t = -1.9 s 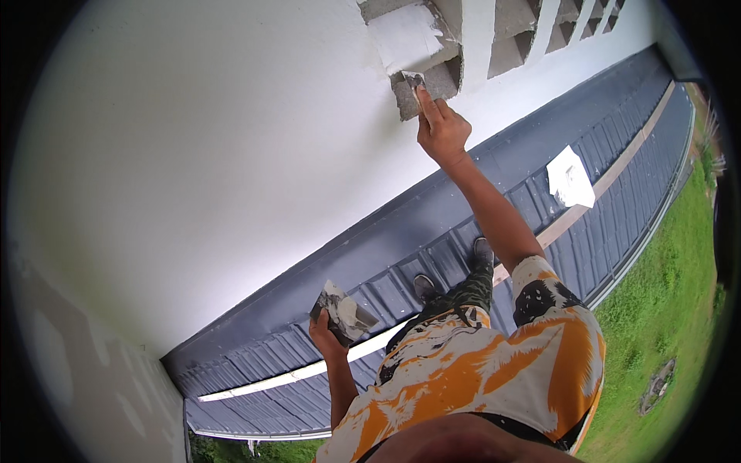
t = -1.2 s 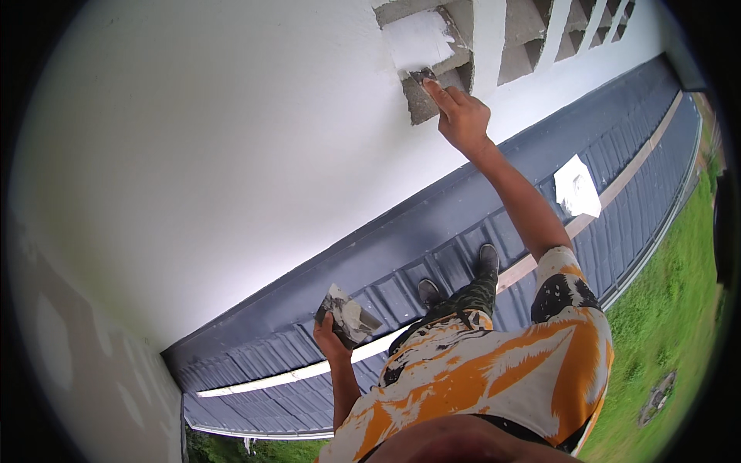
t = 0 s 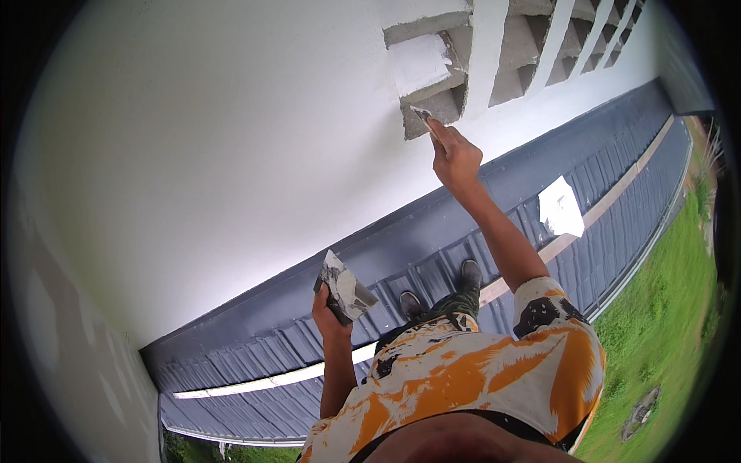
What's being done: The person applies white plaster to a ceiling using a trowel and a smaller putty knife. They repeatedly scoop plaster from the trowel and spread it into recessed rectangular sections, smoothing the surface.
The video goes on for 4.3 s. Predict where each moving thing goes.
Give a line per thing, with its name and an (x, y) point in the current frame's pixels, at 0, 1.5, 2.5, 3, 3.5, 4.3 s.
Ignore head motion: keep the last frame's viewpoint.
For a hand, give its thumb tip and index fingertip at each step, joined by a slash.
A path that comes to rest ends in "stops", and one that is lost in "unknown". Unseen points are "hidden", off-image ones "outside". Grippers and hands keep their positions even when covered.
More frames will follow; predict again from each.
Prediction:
wide metal plaster trowel: (344, 288) (324, 243) (306, 228) (309, 220) (208, 137) (147, 108)
small putty knife: (426, 119) (350, 230) (375, 203) (365, 229) (456, 106) (449, 55)
left hand: (323, 285)/(328, 272) (304, 226)/(304, 213) (278, 232)/(277, 222) (283, 220)/(280, 210) (172, 108)/(187, 89) (133, 50)/(141, 42)
right hand: (430, 133)/(429, 120) (383, 224)/(357, 231) (408, 212)/(378, 204) (405, 234)/(372, 227) (469, 117)/(462, 111) (463, 74)/(453, 57)

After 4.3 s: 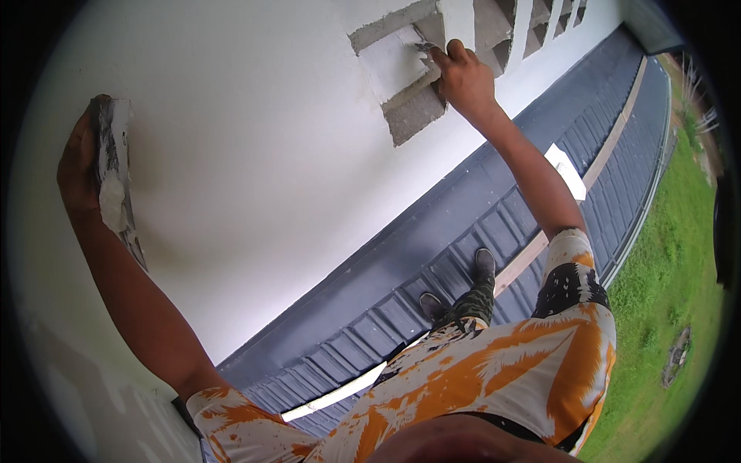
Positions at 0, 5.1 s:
small putty knife: (426, 49) (438, 71)
right hand: (446, 67)/(431, 50) (454, 86)/(441, 71)

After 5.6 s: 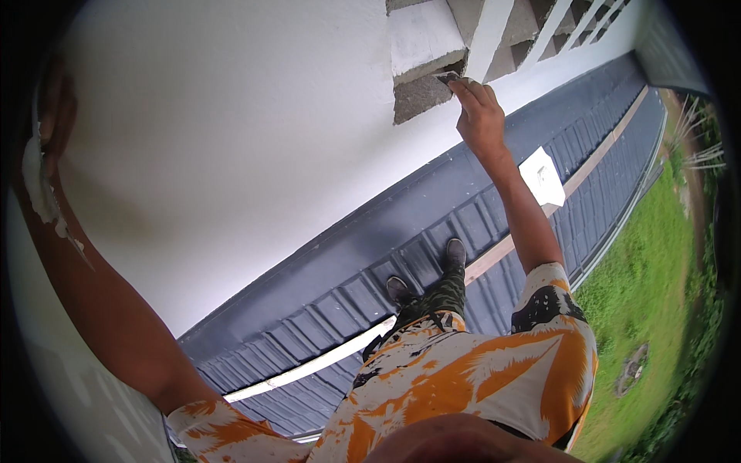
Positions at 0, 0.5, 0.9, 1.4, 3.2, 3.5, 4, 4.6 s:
wide metal plaster trowel: (42, 174) (38, 155) (38, 151) (36, 154) (356, 157) (361, 161) (401, 139) (457, 119)
small putty knife: (450, 80) (435, 49) (428, 5) (457, 53) (525, 158) (526, 136) (517, 114) (515, 141)
right hand: (463, 89)/(452, 73) (451, 76)/(433, 51) (443, 36)/(423, 11) (465, 84)/(456, 62) (534, 174)/(524, 157) (534, 152)/(536, 133) (525, 145)/(533, 120) (535, 163)/(531, 151)

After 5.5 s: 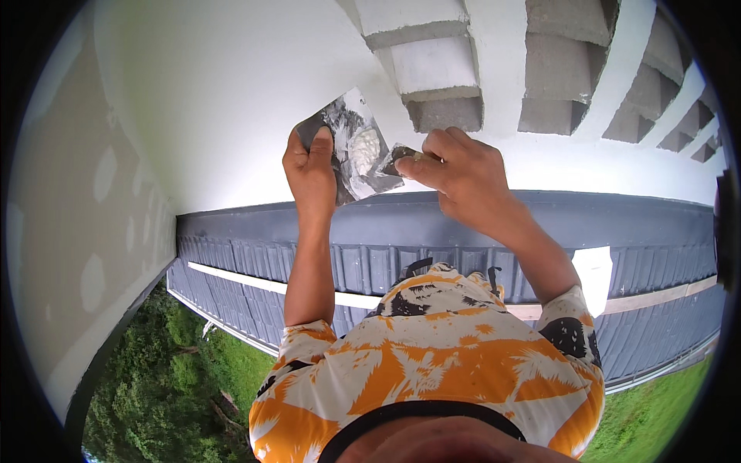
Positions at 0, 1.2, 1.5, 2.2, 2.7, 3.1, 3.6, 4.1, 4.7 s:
wide metal plaster trowel: (353, 147) (344, 139) (233, 52) (186, 15) stops
small putty knife: (399, 162) (388, 164) (431, 120) (394, 48) (429, 46) (415, 48) (398, 48) stops
left hand: (322, 125)/(329, 123) (303, 116)/(308, 110) (196, 37)/(217, 20) outside outside outside outside stops
right hand: (431, 172)/(408, 170) (428, 179)/(404, 171) (444, 128)/(440, 131) (407, 51)/(408, 57) (441, 53)/(437, 53) (431, 48)/(429, 54) (412, 47)/(412, 54) (409, 40)/(417, 54) (417, 49)/(413, 47)

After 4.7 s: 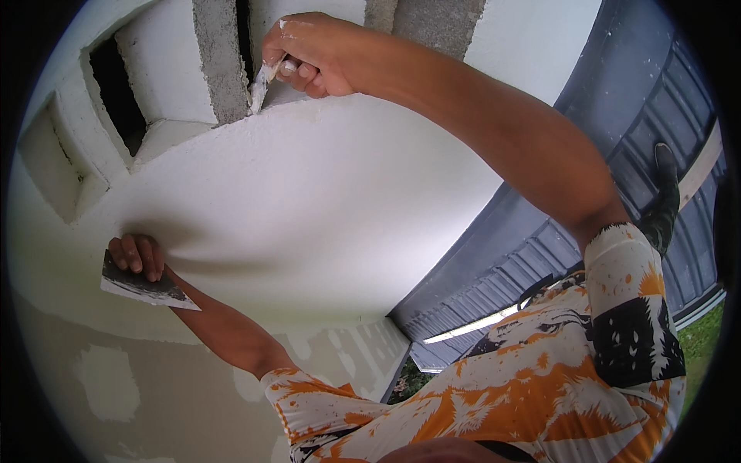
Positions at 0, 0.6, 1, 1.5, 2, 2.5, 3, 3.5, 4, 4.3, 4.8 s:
small putty knife: (263, 84) (248, 34) (264, 56) (259, 89) (276, 41) (243, 55) (269, 57) (273, 61) (275, 58) (256, 77) (268, 80)
right hand: (273, 55)/(264, 61) (252, 32)/(243, 37) (279, 78)/(290, 90) (284, 113)/(316, 122) (289, 69)/(318, 80) (264, 87)/(276, 99) (273, 97)/(277, 74) (287, 82)/(300, 93) (282, 42)/(290, 48) (253, 53)/(254, 54) (278, 65)/(283, 56)

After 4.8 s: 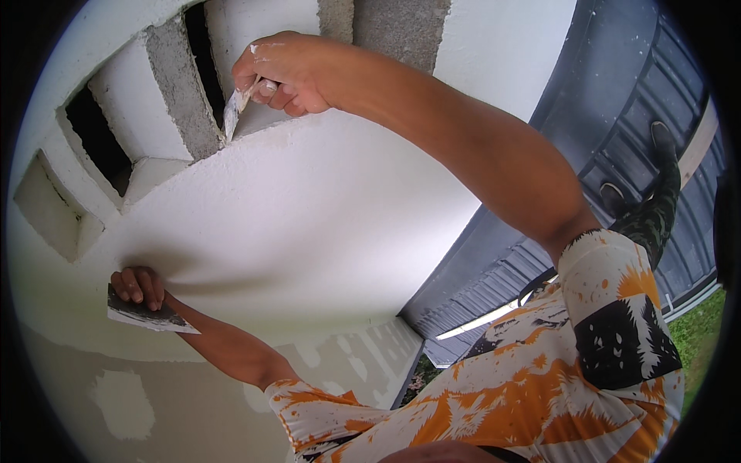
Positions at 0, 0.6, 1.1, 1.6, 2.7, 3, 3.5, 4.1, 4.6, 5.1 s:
small putty knife: (237, 108) (261, 97) (225, 138) (256, 94) (255, 109) (252, 114) (257, 88) (244, 133) (258, 134) (260, 129)
left hand: (118, 304)/(127, 297) (117, 303)/(129, 297) (119, 305)/(130, 295) (121, 303)/(129, 294) (130, 312)/(131, 293) (131, 312)/(131, 294) (132, 310)/(133, 293) (134, 305)/(132, 292) stops
right hand: (245, 92)/(249, 82) (284, 101)/(279, 100) (277, 140)/(283, 144) (279, 86)/(267, 85) (279, 94)/(264, 99) (284, 92)/(262, 100) (313, 78)/(276, 82) (282, 118)/(268, 118) (297, 113)/(271, 111) (305, 109)/(277, 108)

